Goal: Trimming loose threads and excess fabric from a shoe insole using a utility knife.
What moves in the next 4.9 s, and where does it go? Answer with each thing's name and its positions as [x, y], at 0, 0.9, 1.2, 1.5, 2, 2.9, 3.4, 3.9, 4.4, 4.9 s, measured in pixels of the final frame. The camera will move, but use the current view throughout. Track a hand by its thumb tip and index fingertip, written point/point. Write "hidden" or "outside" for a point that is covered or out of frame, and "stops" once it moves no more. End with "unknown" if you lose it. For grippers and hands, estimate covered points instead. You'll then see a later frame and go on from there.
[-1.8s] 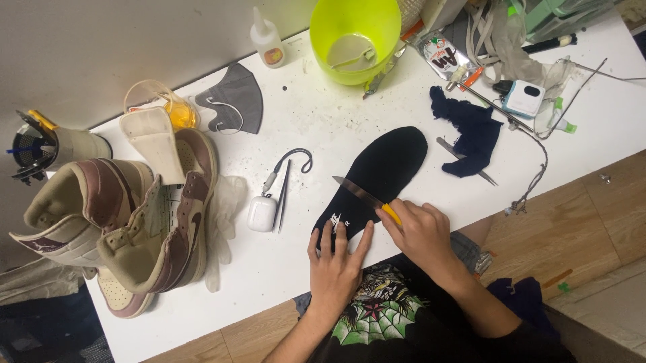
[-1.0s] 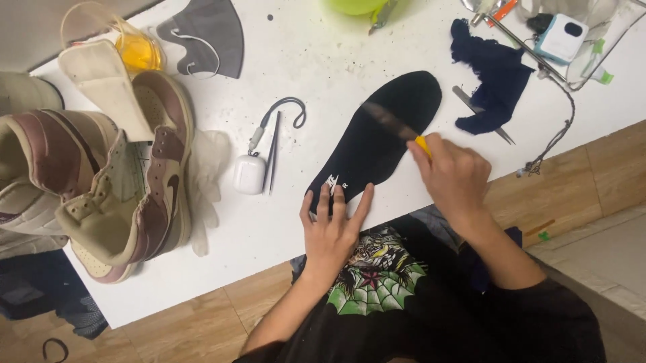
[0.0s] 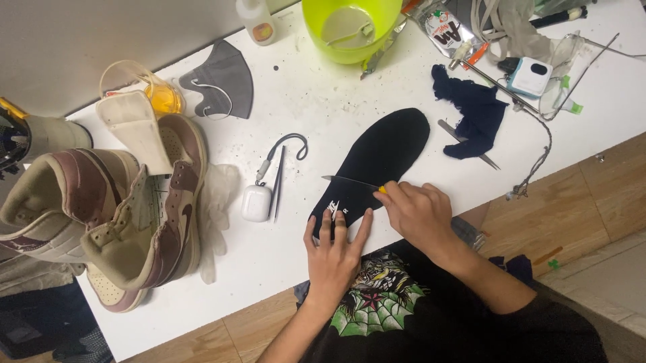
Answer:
yellow-handled knife: [361, 186] [360, 194] [363, 182] [387, 147] [398, 137] [409, 128] [401, 143] [411, 156] [356, 197] [356, 198]
right hand: [377, 189]/[394, 197] [373, 199]/[389, 202] [378, 191]/[391, 195] [403, 158]/[417, 165] [408, 154]/[420, 162] [424, 141]/[431, 149] [410, 155]/[422, 163] [423, 164]/[429, 175] [371, 203]/[381, 206] [370, 204]/[380, 209]

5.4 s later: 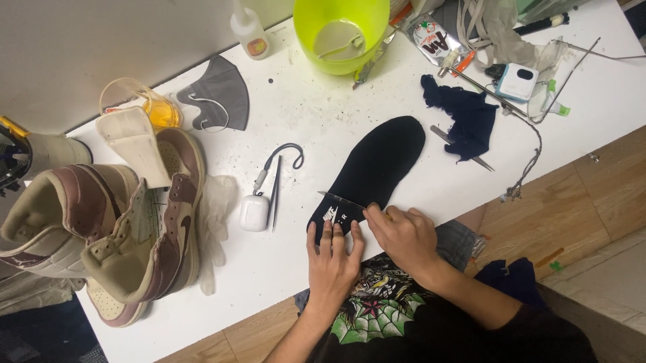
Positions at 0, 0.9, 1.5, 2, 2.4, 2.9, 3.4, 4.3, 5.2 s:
yellow-handled knife: [352, 203] [400, 152] [395, 165] [377, 179] [417, 134] [431, 119] [433, 136] [435, 154] [390, 180]
left hand: [344, 237]/[353, 224] [342, 238]/[355, 223] [344, 238]/[356, 224] [344, 238]/[356, 223] [342, 238]/[357, 223] [344, 238]/[357, 223] [343, 241]/[357, 226] [341, 234]/[357, 221] [341, 239]/[366, 219]
right hand: [368, 209]/[378, 215] [410, 166]/[423, 176] [407, 174]/[417, 183] [388, 188]/[402, 196] [427, 149]/[440, 160] [440, 132]/[452, 142] [432, 153]/[452, 148] [439, 171]/[459, 168] [398, 192]/[412, 188]

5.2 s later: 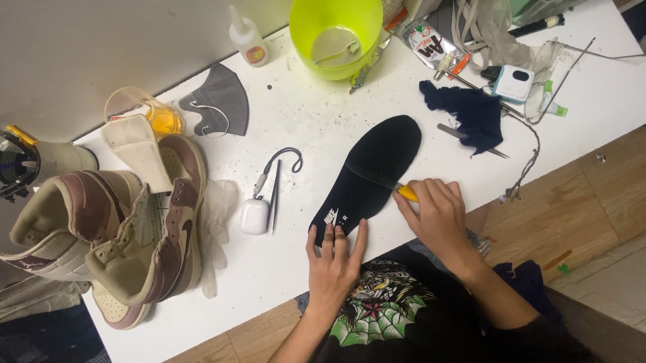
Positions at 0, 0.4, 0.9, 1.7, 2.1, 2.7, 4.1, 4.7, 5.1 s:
yellow-handled knife: [386, 183] [385, 181] [387, 180] [386, 180] [385, 181] [402, 204] [399, 152] [400, 158] [398, 168]
black shoe insole: [364, 176] [364, 176] [364, 176] [365, 176] [364, 177] [350, 170] stops
right hand: [394, 195]/[408, 191] [391, 191]/[409, 190] [391, 189]/[410, 191] [391, 189]/[410, 190] [390, 189]/[409, 190] [417, 209]/[429, 210] [410, 162]/[430, 171] [408, 164]/[434, 180] [411, 180]/[435, 191]

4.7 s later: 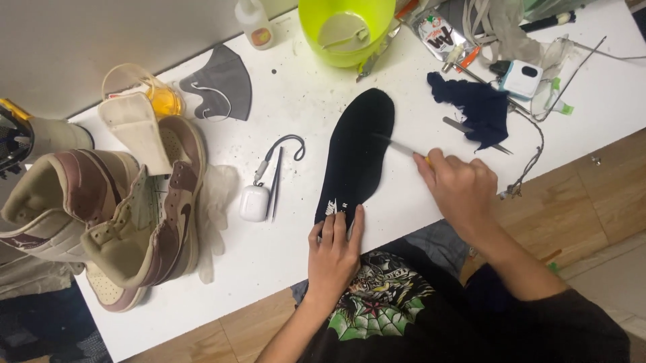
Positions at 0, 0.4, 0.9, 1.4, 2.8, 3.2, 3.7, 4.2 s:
yellow-handled knife: [406, 150] [403, 160] [399, 166] [397, 169] [392, 176] stops
right hand: [413, 157]/[439, 174] [415, 173]/[439, 185] [413, 176]/[435, 185] [411, 180]/[432, 187] [403, 176]/[416, 180] stops

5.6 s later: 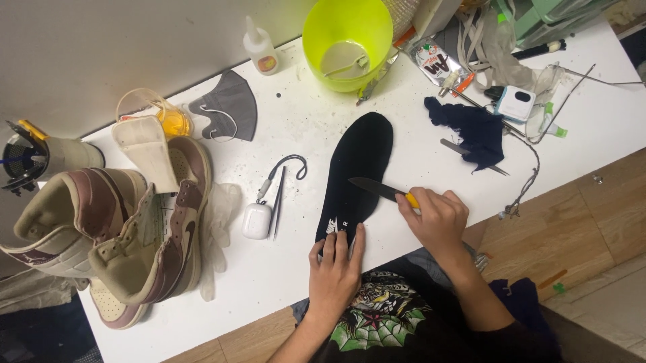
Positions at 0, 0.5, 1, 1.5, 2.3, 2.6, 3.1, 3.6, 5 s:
yellow-handled knife: [388, 192] [388, 192] [388, 192] [388, 192] [388, 211] [379, 218] [371, 166] [366, 167] [367, 162]
right hand: [398, 194]/[413, 199] [399, 194]/[413, 198] [399, 193]/[413, 198] [399, 194]/[413, 198] [399, 216]/[414, 220] [398, 220]/[415, 222] [391, 173]/[402, 180] [377, 170]/[396, 173] [376, 168]/[394, 167]

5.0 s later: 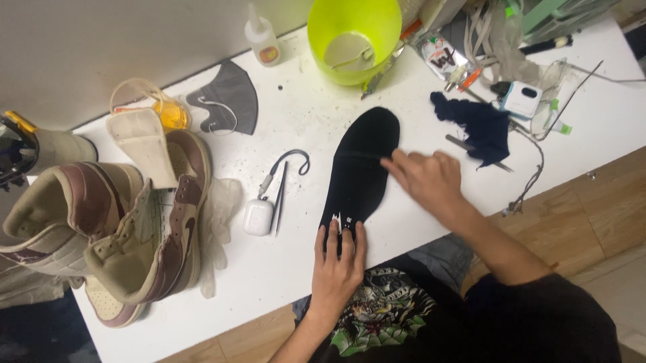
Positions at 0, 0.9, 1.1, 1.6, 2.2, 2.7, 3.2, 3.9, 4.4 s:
yellow-handled knife: [371, 156] [370, 170] [363, 196] [372, 161] [383, 127] [386, 113] [402, 99] [358, 201] [365, 178]
right hand: [381, 162]/[399, 162] [380, 175]/[398, 178] [375, 198]/[395, 203] [381, 167]/[399, 167] [393, 130]/[414, 140] [396, 122]/[414, 138] [410, 110]/[425, 124] [368, 203]/[387, 205] [376, 184]/[396, 184]

